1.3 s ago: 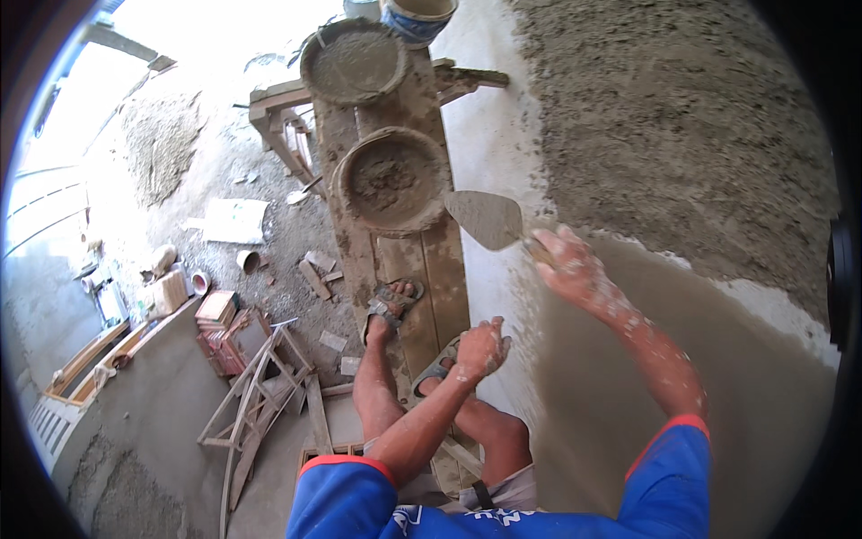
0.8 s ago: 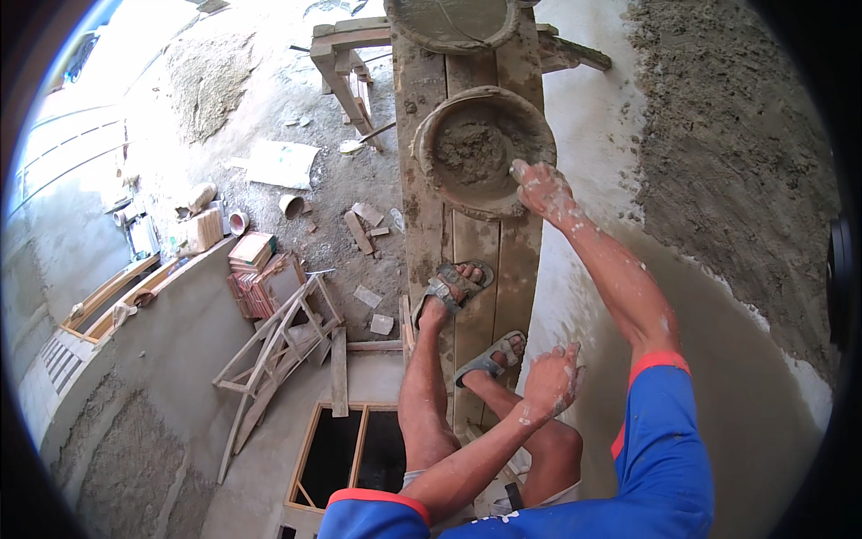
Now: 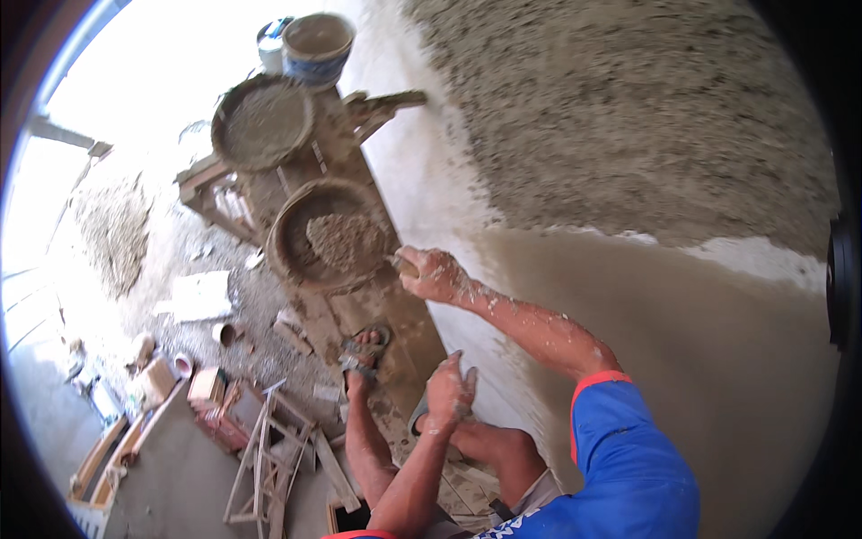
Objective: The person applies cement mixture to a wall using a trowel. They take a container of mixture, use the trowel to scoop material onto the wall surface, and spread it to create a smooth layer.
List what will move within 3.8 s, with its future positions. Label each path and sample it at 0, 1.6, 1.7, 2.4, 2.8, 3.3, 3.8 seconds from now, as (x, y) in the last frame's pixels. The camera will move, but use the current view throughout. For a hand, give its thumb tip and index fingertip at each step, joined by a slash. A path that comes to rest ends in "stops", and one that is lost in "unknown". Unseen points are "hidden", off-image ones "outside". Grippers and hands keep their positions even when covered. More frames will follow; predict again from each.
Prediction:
steel trowel with wooden handle: (361, 247) (452, 279) (449, 273) (356, 261) (382, 200) (302, 220) (333, 217)
left hand: (473, 370)/(458, 353) (353, 281)/(358, 279) (349, 284)/(354, 282) (322, 285)/(341, 291) (362, 276)/(358, 280) (317, 286)/(311, 280) (303, 278)/(303, 273)
right hand: (404, 275)/(400, 250) (468, 336)/(473, 311) (464, 327)/(468, 302) (385, 312)/(386, 288) (425, 232)/(416, 209) (330, 227)/(326, 223) (363, 235)/(366, 232)

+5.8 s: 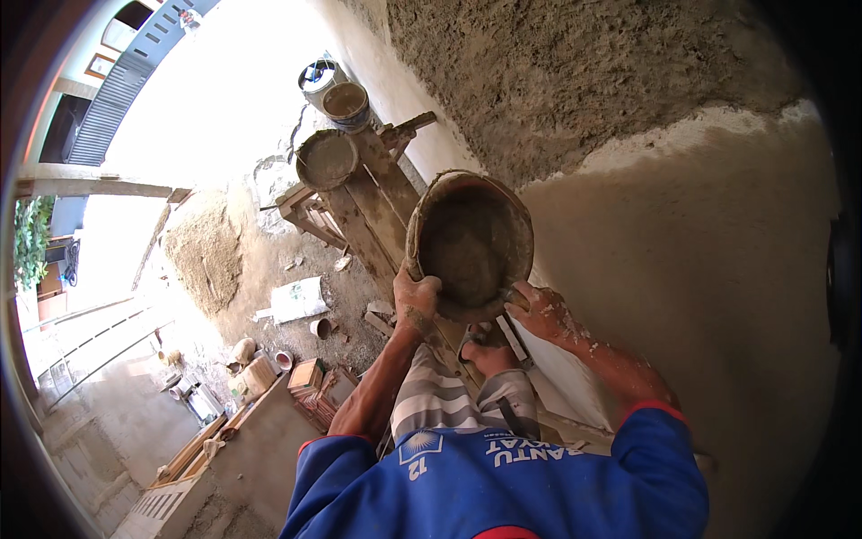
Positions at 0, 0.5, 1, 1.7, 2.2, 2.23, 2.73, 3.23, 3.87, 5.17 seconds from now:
steel trowel with wooden handle: (478, 274) (484, 247) (507, 201) (540, 214) (517, 252) (522, 251) (514, 269) (694, 164) (517, 273) (674, 133)
cement-coated mortar bucket: (470, 245) (462, 235) (403, 244) (488, 244) (504, 231) (502, 231) (436, 226) (435, 246) (517, 242) (461, 239)
left hand: (435, 280)/(432, 258) (424, 269)/(422, 252) (375, 277)/(371, 259) (440, 278)/(437, 254) (451, 265)/(453, 238) (449, 265)/(450, 239) (401, 266)/(398, 242) (387, 275)/(386, 253) (460, 271)/(460, 231) (405, 277)/(406, 251)
right hand: (508, 305)/(514, 283) (518, 285)/(527, 264) (571, 233)/(572, 215) (579, 266)/(570, 240) (554, 301)/(557, 273) (557, 299)/(560, 272) (608, 331)/(606, 282) (729, 258)/(733, 220) (552, 313)/(549, 282) (731, 213)/(731, 182)

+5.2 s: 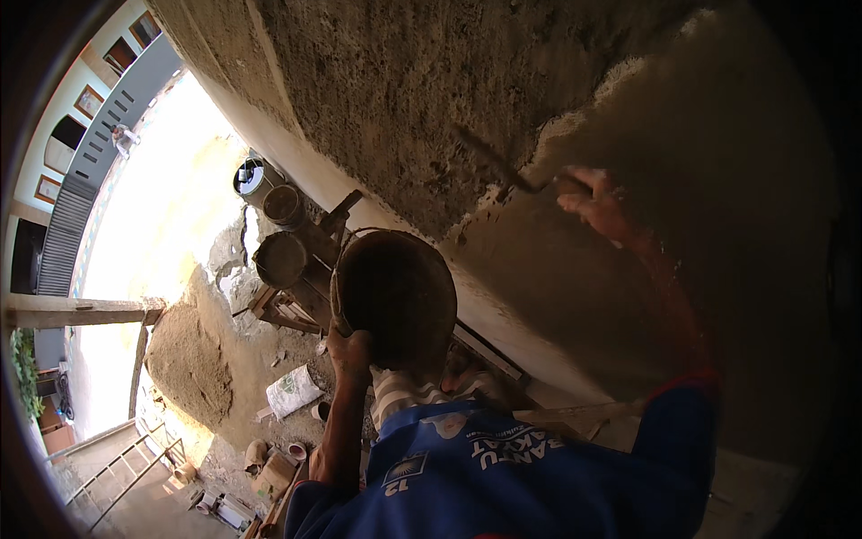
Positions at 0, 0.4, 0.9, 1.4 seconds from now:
steel trowel with wooden handle: (505, 168) (505, 228) (457, 301) (471, 275)
cement-coated mortar bucket: (395, 299) (418, 294) (452, 273) (443, 267)
left hand: (364, 339)/(359, 321) (384, 328)/(380, 308) (414, 306)/(405, 273) (397, 310)/(396, 281)
right hand: (568, 203)/(569, 176) (570, 275)/(562, 239) (496, 323)/(485, 302) (517, 311)/(515, 280)

